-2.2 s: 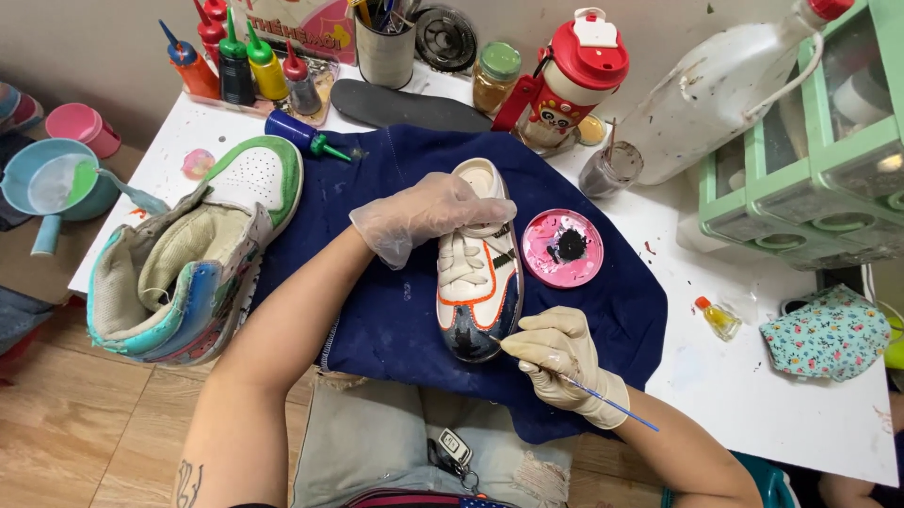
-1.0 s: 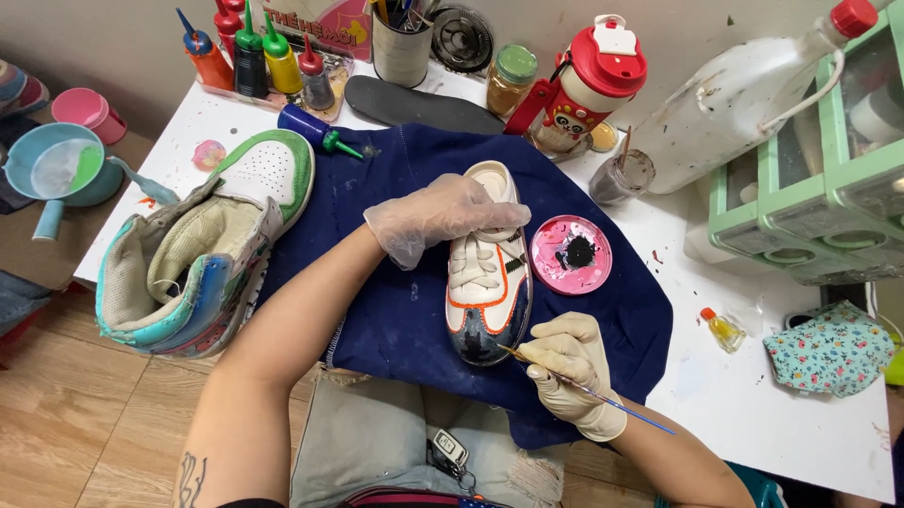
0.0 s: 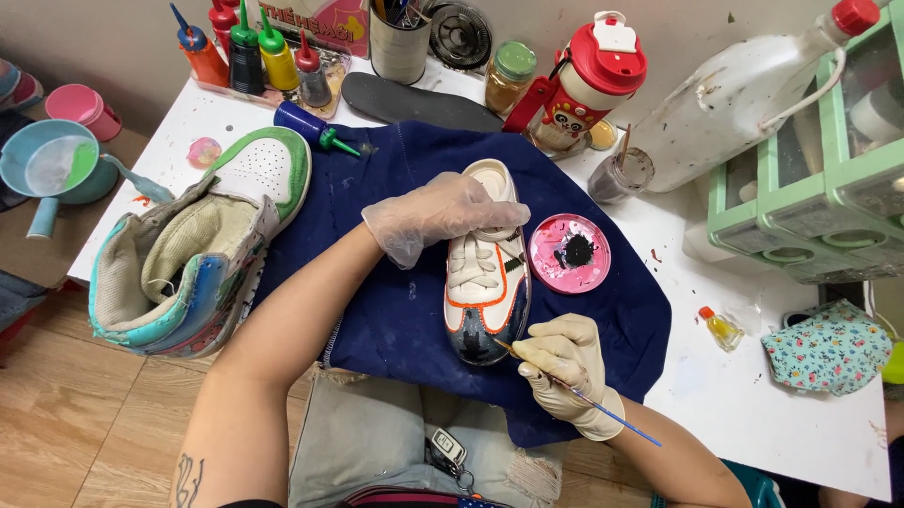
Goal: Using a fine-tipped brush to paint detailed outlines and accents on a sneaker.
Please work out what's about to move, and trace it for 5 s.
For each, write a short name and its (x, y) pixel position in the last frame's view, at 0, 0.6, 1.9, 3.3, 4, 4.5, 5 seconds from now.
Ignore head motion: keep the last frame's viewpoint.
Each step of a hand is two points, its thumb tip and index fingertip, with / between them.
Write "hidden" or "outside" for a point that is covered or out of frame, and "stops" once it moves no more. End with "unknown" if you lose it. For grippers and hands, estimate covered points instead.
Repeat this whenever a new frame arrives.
thin blue-handled paintbrush: (578, 392) (584, 389) (655, 331) (658, 264) (660, 252) (649, 279) (639, 269)
left hand: (526, 211)/(459, 216) (527, 211)/(458, 210) (515, 215)/(493, 218) (522, 215)/(502, 218) (524, 213)/(498, 218) (539, 217)/(508, 227) (532, 213)/(505, 221)
right hand: (523, 366)/(521, 353) (532, 359)/(528, 351) (599, 280)/(586, 292) (620, 238)/(614, 241) (622, 243)/(602, 260) (621, 241)/(617, 238) (613, 250)/(602, 249)

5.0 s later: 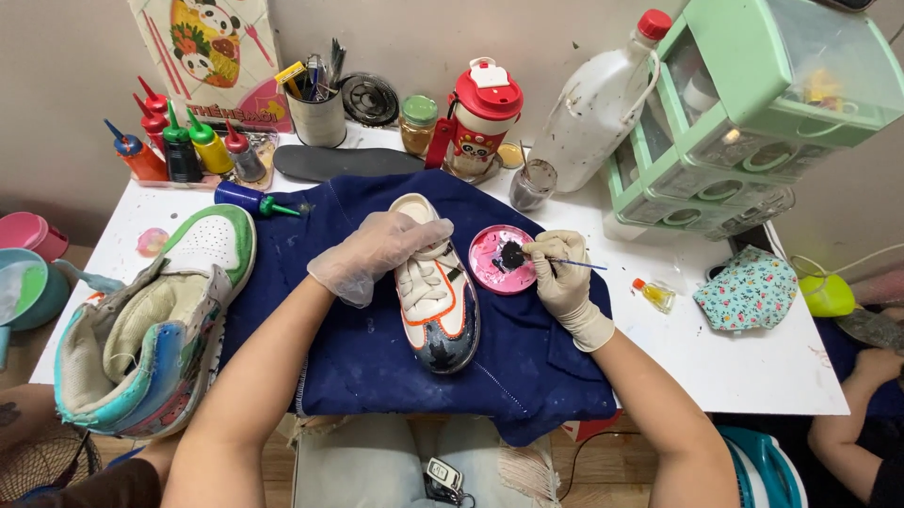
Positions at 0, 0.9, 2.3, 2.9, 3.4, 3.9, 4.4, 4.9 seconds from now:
thin blue-handled paintbrush: (562, 260) (572, 261) (553, 372) (560, 329) (553, 341) (557, 346) (547, 338) (584, 304)
right hand: (536, 248)/(528, 250) (541, 250)/(532, 254) (502, 363)/(487, 351) (513, 328)/(495, 323) (507, 336)/(492, 331) (508, 343)/(491, 335) (505, 337)/(492, 332) (530, 293)/(522, 294)

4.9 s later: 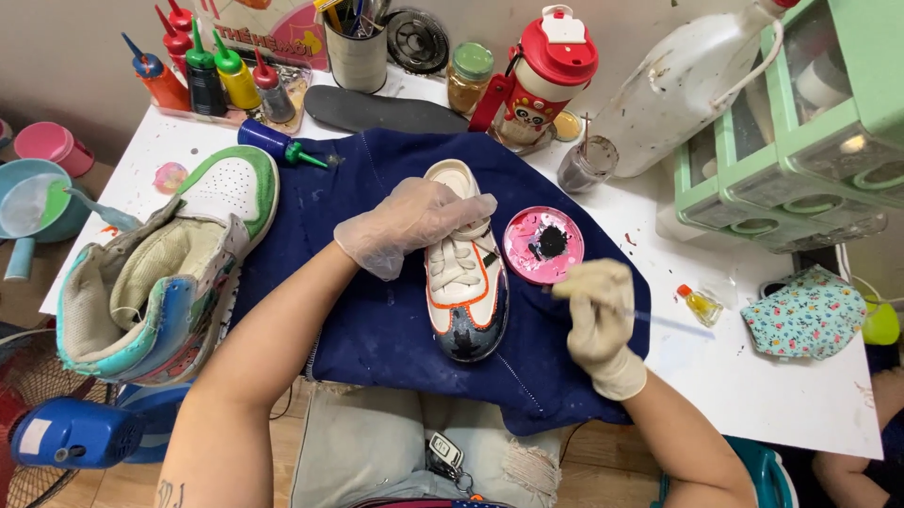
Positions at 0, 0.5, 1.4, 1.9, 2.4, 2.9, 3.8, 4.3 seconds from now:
thin blue-handled paintbrush: (633, 313) (614, 266) (564, 397) (626, 360) (582, 369) (571, 344) (606, 258) (564, 366)
white sneaker with orange outline and dark toe: (463, 264) (463, 264) (454, 265) (459, 267) (461, 270) (462, 269) (447, 259) (444, 260)
left hand: (485, 207)/(463, 222) (487, 203)/(465, 216) (484, 205)/(462, 234) (491, 207)/(464, 231) (487, 209)/(458, 233) (489, 208)/(463, 229) (485, 194)/(444, 233) (476, 197)/(444, 226)
right hand: (573, 291)/(563, 291) (577, 249)/(571, 249) (517, 344)/(508, 318) (598, 318)/(587, 294) (548, 320)/(548, 297) (532, 306)/(516, 289) (572, 245)/(565, 248) (514, 348)/(495, 328)

